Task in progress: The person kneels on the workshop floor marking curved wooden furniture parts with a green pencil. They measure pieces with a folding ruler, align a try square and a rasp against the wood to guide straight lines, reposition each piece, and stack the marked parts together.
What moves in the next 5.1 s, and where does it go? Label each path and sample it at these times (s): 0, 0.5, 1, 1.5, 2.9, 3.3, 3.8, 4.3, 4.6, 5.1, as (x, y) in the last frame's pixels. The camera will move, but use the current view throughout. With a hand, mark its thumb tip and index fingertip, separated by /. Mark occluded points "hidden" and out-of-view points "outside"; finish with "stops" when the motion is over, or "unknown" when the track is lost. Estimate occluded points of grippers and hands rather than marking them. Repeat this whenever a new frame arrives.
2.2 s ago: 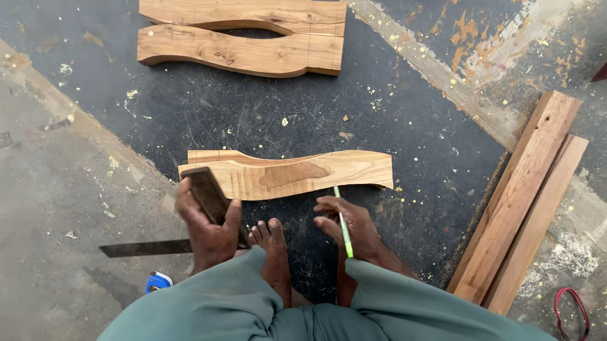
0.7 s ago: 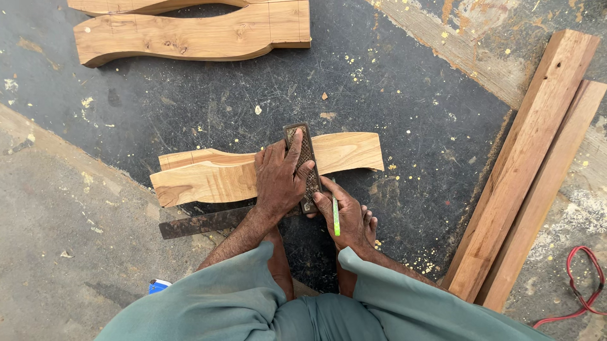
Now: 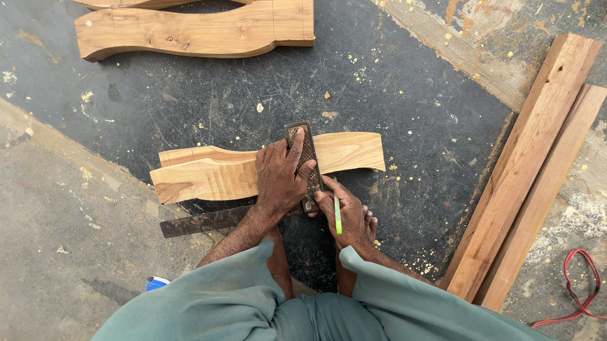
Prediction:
metal try square: (306, 168) (302, 164) (300, 161) (301, 160) (326, 155) stops
green pencil: (338, 212) (335, 209) (344, 209) (340, 162) (357, 181) stops
left hand: (314, 162)/(300, 131) (311, 161)/(298, 130) (310, 160)/(298, 129) (312, 159)/(300, 129) (333, 158)/(318, 122) stops
right hand: (316, 196)/(317, 178) (313, 193)/(315, 176) (329, 190)/(332, 174) (321, 154)/(321, 140) (339, 185)/(333, 174) stops

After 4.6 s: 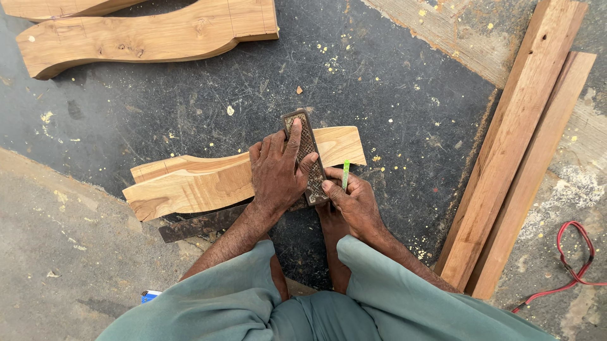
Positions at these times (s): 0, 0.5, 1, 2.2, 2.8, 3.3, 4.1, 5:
curved light wooden furniture leg: (243, 177) (243, 177) (244, 176) (271, 158) (249, 169) (220, 156) (185, 4) (214, 14)
metal try square: (305, 156) (306, 157) (309, 154) (265, 178) (203, 251) (176, 274) stops
green pencil: (345, 176) (344, 176) (378, 176) (392, 151) (362, 134) (370, 178) (299, 53) (316, 54)
left hand: (316, 157)/(297, 121) (315, 157)/(295, 122) (317, 157)/(298, 120) (255, 169)/(235, 156) (182, 237)/(174, 240) (120, 179)/(157, 146) (143, 62)/(156, 18) (173, 46)/outside
right hand: (326, 184)/(321, 173) (325, 185)/(319, 175) (369, 163)/(361, 170) (368, 153)/(376, 151) (357, 153)/(349, 104) (349, 148)/(359, 130) (271, 91)/outside (303, 78)/(302, 49)

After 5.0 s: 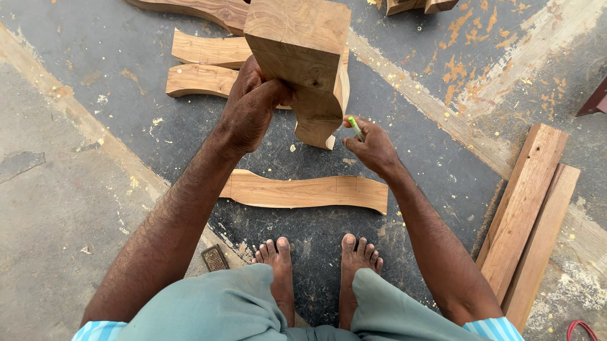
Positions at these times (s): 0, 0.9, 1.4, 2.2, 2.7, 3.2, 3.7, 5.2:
curved light wooden furniture leg: (311, 83) (207, 160) (203, 148) (219, 153) (251, 85) (390, 90) (380, 61) (421, 55)
green pencil: (356, 128) (351, 154) (330, 159) (331, 175) (349, 129) (358, 143) (363, 136) (382, 133)
left hand: (285, 94)/(292, 69) (98, 101)/(160, 138) (102, 92)/(151, 115) (88, 131)/(133, 104) (173, 75)/(175, 50) (407, 61)/(394, 7) outside/(362, 0) (380, 56)/outside
right hand: (343, 142)/(346, 123) (345, 150)/(336, 150) (315, 167)/(323, 147) (319, 180)/(317, 165) (338, 136)/(340, 118) (358, 142)/(354, 131) (366, 136)/(358, 124) (368, 132)/(366, 129)

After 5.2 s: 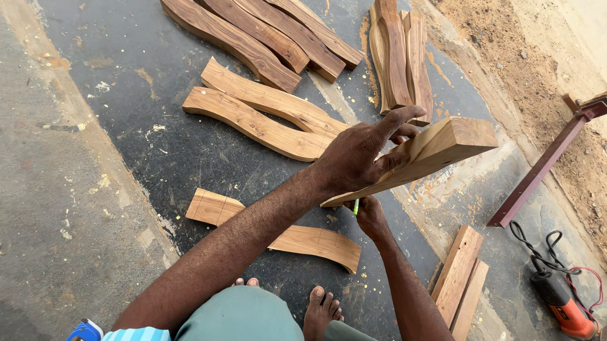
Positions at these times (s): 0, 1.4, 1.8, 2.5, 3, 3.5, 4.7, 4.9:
curved light wooden furniture leg: (417, 161) (269, 188) (269, 188) (269, 188) (239, 185) stops
metal try square: (191, 294) (191, 294) (191, 294) (264, 172) (323, 170) (313, 174) stops
green pencil: (357, 206) (389, 230) (373, 225) (286, 249) (352, 253) (347, 250) (365, 244) (350, 244)
left hand: (409, 157)/(416, 111) (197, 259)/(181, 258) (178, 322)/(152, 313) (258, 157)/(228, 137) (296, 208)/(316, 167) (293, 203)/(309, 174) stops
right hand: (345, 201)/(343, 198) (376, 221)/(376, 221) (360, 217)/(361, 217) (260, 267)/(270, 240) (339, 234)/(331, 245) (331, 243)/(338, 233) (366, 233)/(358, 226) (341, 236)/(341, 231)

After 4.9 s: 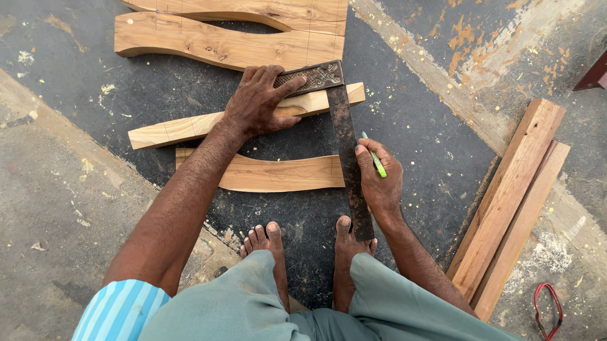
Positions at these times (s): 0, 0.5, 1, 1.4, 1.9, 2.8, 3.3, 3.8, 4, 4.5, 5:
curved light wooden furniture leg: (220, 120) (237, 117) (235, 117) (235, 118) (231, 118) (235, 117) (241, 113) (240, 113) (240, 113) (240, 114) (238, 118)
metal try square: (313, 78) (315, 79) (315, 82) (317, 86) (316, 86) (316, 87) (327, 89) (337, 93) stops
green pencil: (375, 157) (372, 163) (370, 166) (366, 168) (353, 149) (332, 130) (365, 166) (374, 165) (375, 148) (379, 139) (377, 137)
left hand: (298, 120)/(305, 78) (315, 121)/(325, 80) (317, 121)/(332, 84) (313, 127)/(331, 91) (309, 127)/(328, 91) (315, 127)/(330, 93) (319, 132)/(339, 96) (317, 131)/(351, 102) stops
right hand: (360, 150)/(361, 143) (357, 158)/(359, 147) (354, 160)/(355, 149) (352, 164)/(353, 154) (346, 142)/(348, 133) (326, 125)/(331, 114) (352, 161)/(353, 148) (360, 158)/(362, 147) (360, 143)/(365, 130) (361, 131)/(356, 124) (360, 132)/(356, 122)

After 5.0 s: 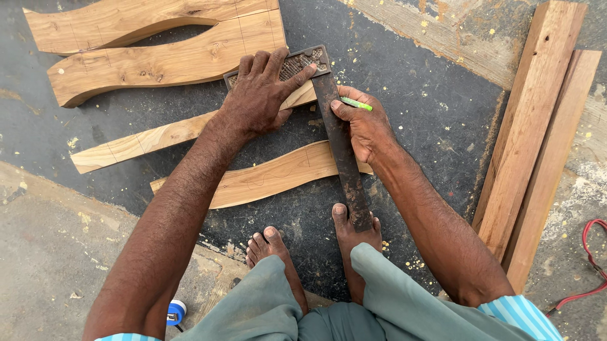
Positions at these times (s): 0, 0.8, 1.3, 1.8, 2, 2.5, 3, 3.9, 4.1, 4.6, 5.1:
curved light wooden furniture leg: (199, 127) (198, 128) (203, 125) (204, 124) (203, 124) (193, 128) (216, 87) outside outside outside outside
metal try square: (298, 64) (296, 63) (296, 63) (296, 63) (296, 63) (326, 29) (420, 64) (361, 117) stops
green pencil: (356, 103) (355, 100) (336, 103) (329, 104) (346, 122) (404, 104) (458, 123) outside outside outside outside
left hand: (288, 114)/(313, 70) (286, 113)/(312, 69) (288, 111)/(313, 66) (290, 110)/(315, 66) (289, 110)/(315, 65) (277, 112)/(250, 52) (240, 107)/(214, 79) (209, 111)/(192, 83) (205, 111)/(188, 85) (39, 160)/outside outside
right hand: (334, 102)/(328, 92) (335, 99)/(327, 91) (326, 102)/(329, 90) (319, 103)/(321, 89) (336, 118)/(335, 114) (382, 106)/(375, 108) (446, 121)/(463, 120) outside outside outside (154, 55)/outside

